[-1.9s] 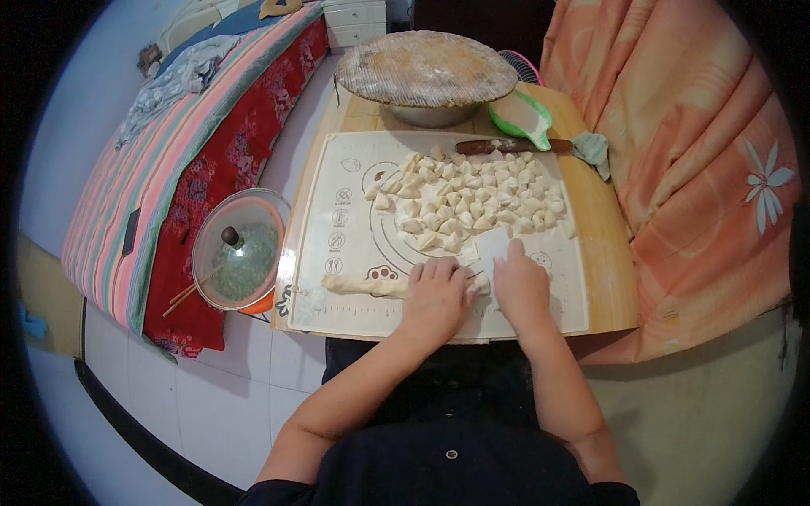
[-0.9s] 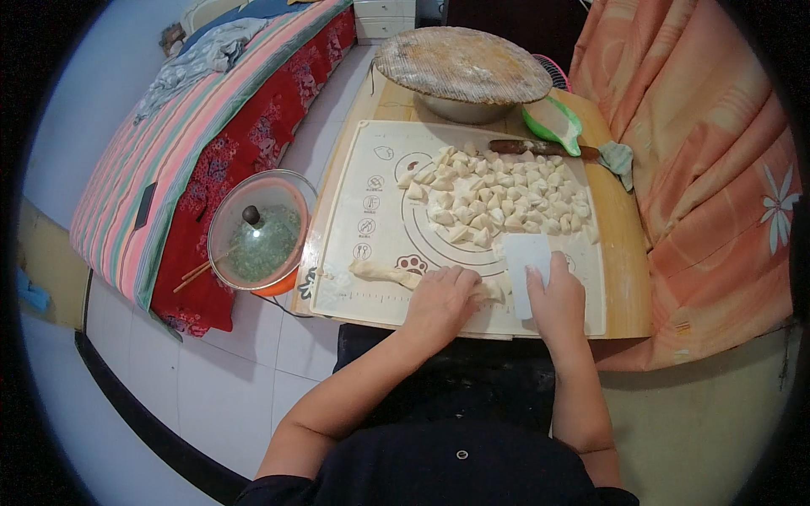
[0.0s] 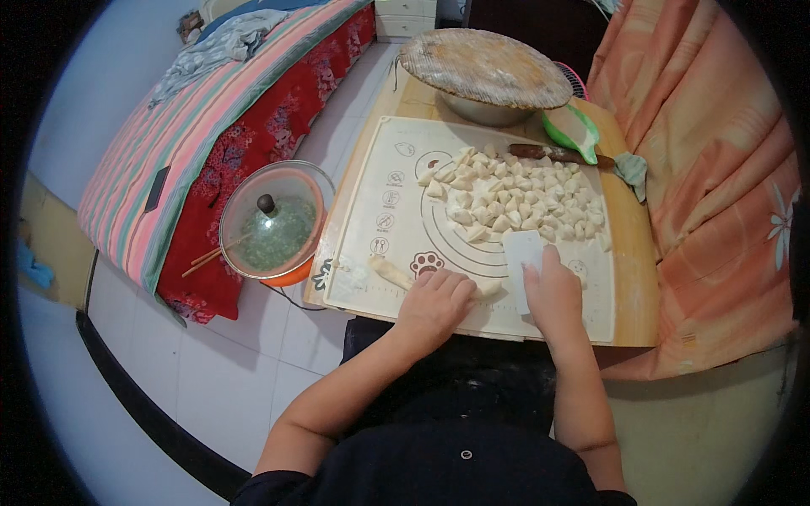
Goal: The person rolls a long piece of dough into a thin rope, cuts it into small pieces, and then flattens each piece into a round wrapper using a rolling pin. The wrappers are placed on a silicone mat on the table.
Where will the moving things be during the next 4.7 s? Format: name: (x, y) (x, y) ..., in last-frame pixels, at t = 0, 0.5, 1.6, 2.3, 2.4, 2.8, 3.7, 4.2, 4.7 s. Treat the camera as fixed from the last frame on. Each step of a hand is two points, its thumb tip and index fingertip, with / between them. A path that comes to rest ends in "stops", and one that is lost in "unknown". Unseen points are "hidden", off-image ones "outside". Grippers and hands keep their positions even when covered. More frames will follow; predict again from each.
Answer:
white plastic dough scraper: (523, 259) (495, 273) (489, 247) (468, 238) (474, 235) (436, 246) (426, 256) (415, 244) (390, 233)
long dough rope: (430, 283) (426, 286) (420, 281) (414, 280) (410, 273) (403, 275) (395, 282) (380, 277) (376, 280)
left hand: (471, 306)/(472, 289) (476, 308)/(479, 295) (447, 301)/(449, 281) (439, 293)/(437, 275) (434, 285)/(429, 270) (435, 284)/(429, 268) (416, 302)/(425, 285) (400, 287)/(391, 270) (393, 292)/(384, 274)
right hand: (525, 267)/(539, 265) (496, 287)/(509, 280) (494, 256)/(510, 250) (474, 241)/(488, 236) (478, 241)/(493, 234) (447, 258)/(460, 252) (437, 268)/(450, 262) (427, 248)/(444, 242) (404, 237)/(417, 232)

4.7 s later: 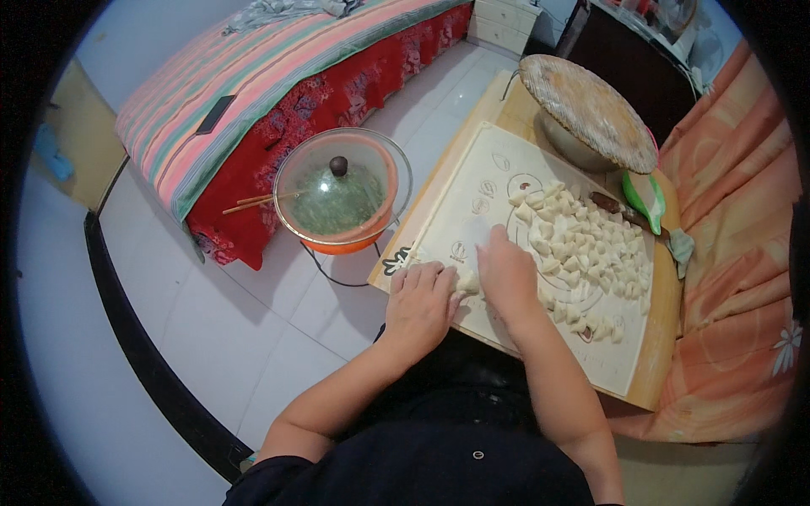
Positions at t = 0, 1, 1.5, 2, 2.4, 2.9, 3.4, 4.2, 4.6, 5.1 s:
white plastic dough scraper: (477, 240) (478, 236) (449, 261) (555, 237) (653, 296) (650, 338) (656, 336) stops
left hand: (455, 296)/(455, 277) (445, 300)/(445, 276) (443, 291)/(442, 275) (433, 298)/(431, 275) (486, 268)/(490, 228) (541, 276)/(553, 228) (568, 283)/(590, 281) (507, 273)/(527, 245) (491, 265)/(496, 229) (537, 292)/(563, 264)
right hand: (482, 246)/(495, 245) (483, 235)/(498, 232) (461, 262)/(475, 258) (559, 229)/(568, 221) (661, 296)/(660, 287) (645, 344)/(663, 335) (599, 295)/(617, 261) (624, 224)/(618, 214) (609, 262)/(603, 245) (577, 307)/(587, 269)

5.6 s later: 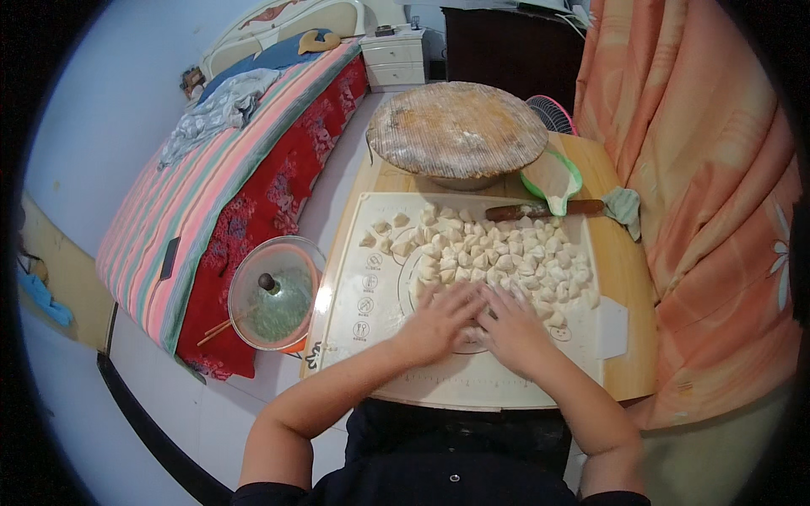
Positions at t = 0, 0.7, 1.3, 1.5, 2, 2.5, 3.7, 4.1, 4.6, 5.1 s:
small dough piece: hidden hidden (460, 321) (457, 339) hidden hidden (418, 355) stops
left hand: (469, 327)/(480, 291) (459, 333)/(474, 311) (468, 335)/(473, 322) (460, 346)/(463, 333) (430, 359)/(442, 339) (420, 387)/(429, 349) (402, 350)/(409, 333) (382, 349)/(389, 328) (405, 356)/(395, 316) (421, 328)/(422, 306)
right hand: (482, 331)/(481, 299) (530, 355)/(526, 331) (528, 351)/(521, 328) (530, 354)/(527, 331) (530, 359)/(526, 337) (523, 383)/(525, 350) (497, 369)/(491, 352) (497, 372)/(494, 346) (469, 385)/(482, 339) (486, 386)/(486, 353)

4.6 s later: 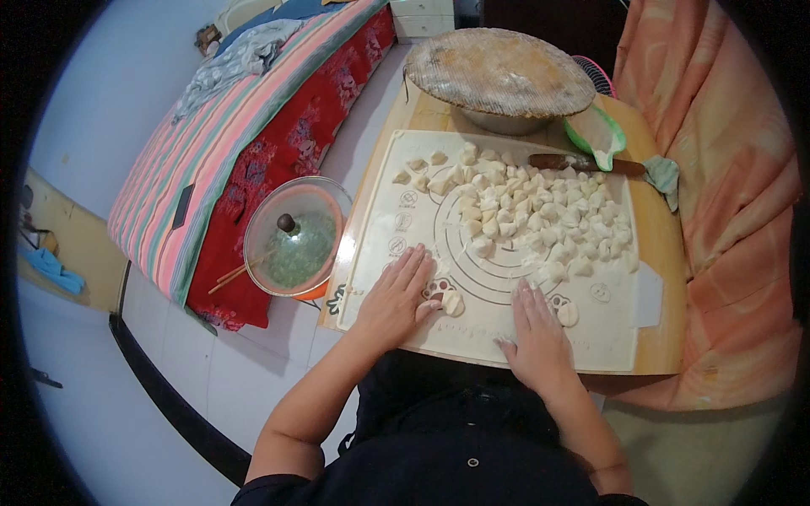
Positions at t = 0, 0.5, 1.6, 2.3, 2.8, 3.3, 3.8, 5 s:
left hand: (435, 305)/(427, 260) (455, 274)/(457, 251) (476, 286)/(483, 256) (473, 263)/(473, 241) (458, 244)/(456, 230) (457, 262)/(466, 242) (465, 287)/(459, 248) (458, 243)/(466, 227)
right hand: (500, 341)/(518, 291) (519, 343)/(522, 307) (540, 285)/(534, 261) (526, 289)/(528, 272) (503, 263)/(500, 241) (503, 278)/(501, 252) (477, 309)/(493, 257) (510, 265)/(504, 249)

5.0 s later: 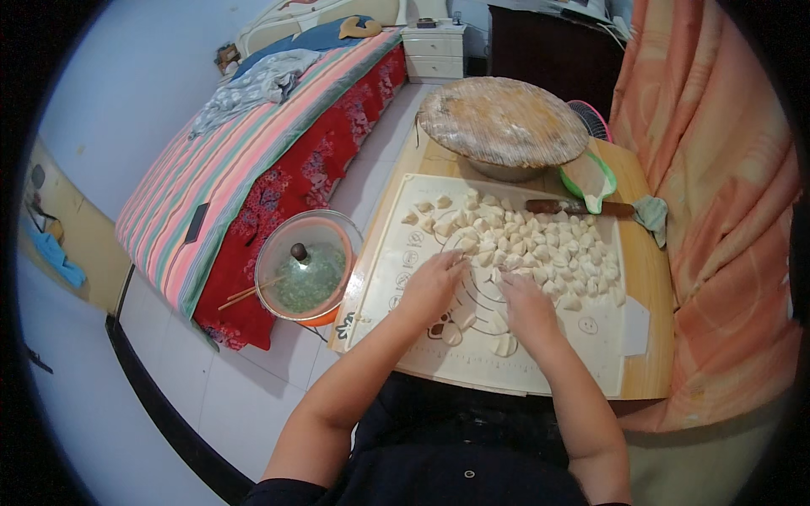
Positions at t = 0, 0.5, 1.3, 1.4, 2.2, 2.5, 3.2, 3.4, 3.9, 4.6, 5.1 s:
left hand: (460, 280)/(467, 266) (459, 273)/(464, 266) (461, 265)/(461, 250) (469, 259)/(468, 242) (461, 290)/(459, 259) (462, 292)/(465, 270) (448, 267)/(456, 254) (482, 274)/(490, 259) (481, 279)/(485, 267) (464, 281)/(466, 258) (461, 277)/(467, 263)
right hand: (506, 301)/(501, 287) (508, 290)/(503, 282) (517, 305)/(515, 291) (530, 296)/(526, 277) (496, 328)/(509, 288) (489, 332)/(505, 294) (533, 294)/(528, 280) (521, 295)/(515, 282) (516, 301)/(513, 279) (505, 307)/(516, 278) (531, 331)/(534, 301)

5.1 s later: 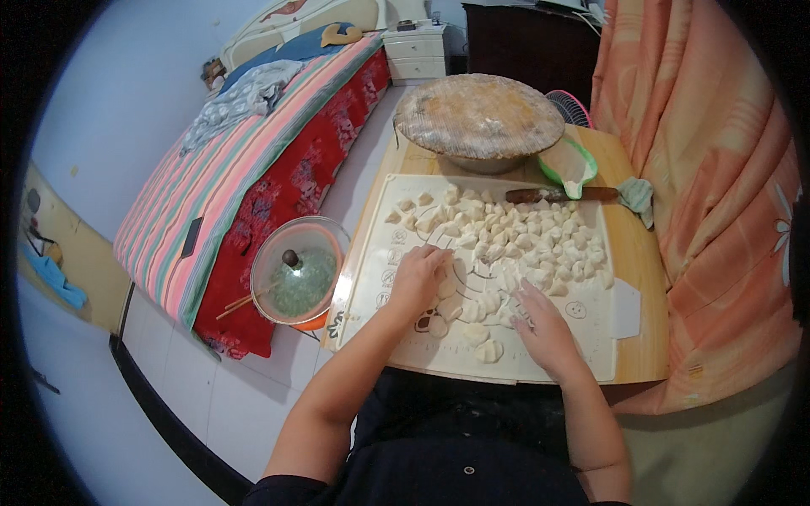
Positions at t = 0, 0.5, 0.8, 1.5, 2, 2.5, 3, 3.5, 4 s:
wooden rolling pin: (562, 195) (562, 195) (562, 195) (562, 195) (562, 195) (556, 190) (577, 197) (517, 291) (492, 353)
small dough piece: (489, 352) (489, 352) (489, 353) (484, 335) (481, 322) (480, 326) (484, 322) (481, 327) (487, 319)
left hand: (445, 270)/(450, 256) (466, 284)/(473, 262) (488, 356)/(508, 324) (497, 352)/(513, 314) (475, 366)/(482, 319) (475, 367)/(481, 319) (470, 364)/(483, 323) (450, 317)/(452, 280) (479, 327)/(498, 318)
right hand: (518, 319)/(520, 290) (534, 351)/(548, 313) (516, 365)/(533, 319) (506, 352)/(507, 324) (597, 221)/(601, 197) (599, 209)/(594, 192) (615, 221)/(616, 213) (568, 329)/(576, 307) (547, 363)/(543, 338)

